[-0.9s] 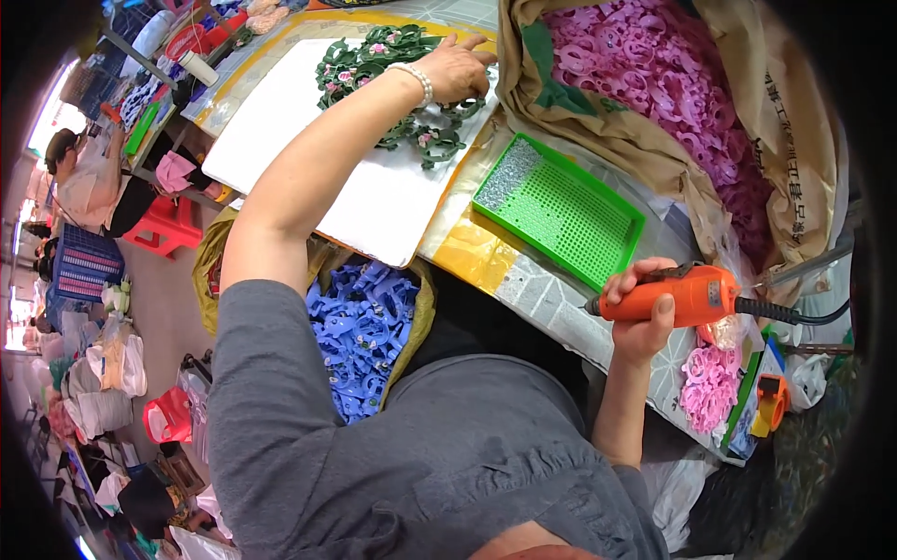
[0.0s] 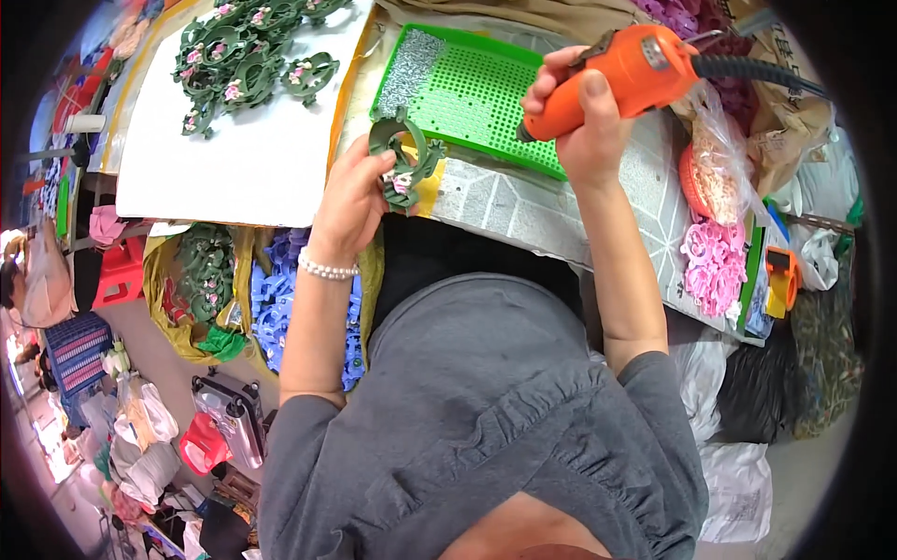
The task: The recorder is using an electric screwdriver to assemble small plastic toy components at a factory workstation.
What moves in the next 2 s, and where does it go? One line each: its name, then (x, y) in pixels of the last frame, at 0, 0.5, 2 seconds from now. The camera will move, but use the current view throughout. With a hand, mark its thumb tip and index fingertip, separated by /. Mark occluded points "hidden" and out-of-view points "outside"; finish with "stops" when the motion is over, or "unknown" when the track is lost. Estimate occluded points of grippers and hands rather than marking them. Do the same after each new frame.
orange electric screwdriver: (614, 81) (580, 81) (606, 91)
dark green ring-shaped plastic toy part: (404, 160) (436, 176) (441, 177)
left hand: (391, 153)/(402, 130) (428, 184)/(429, 153) (455, 199)/(440, 157)
right hand: (587, 73)/(558, 59) (541, 71)/(530, 64) (586, 88)/(547, 65)

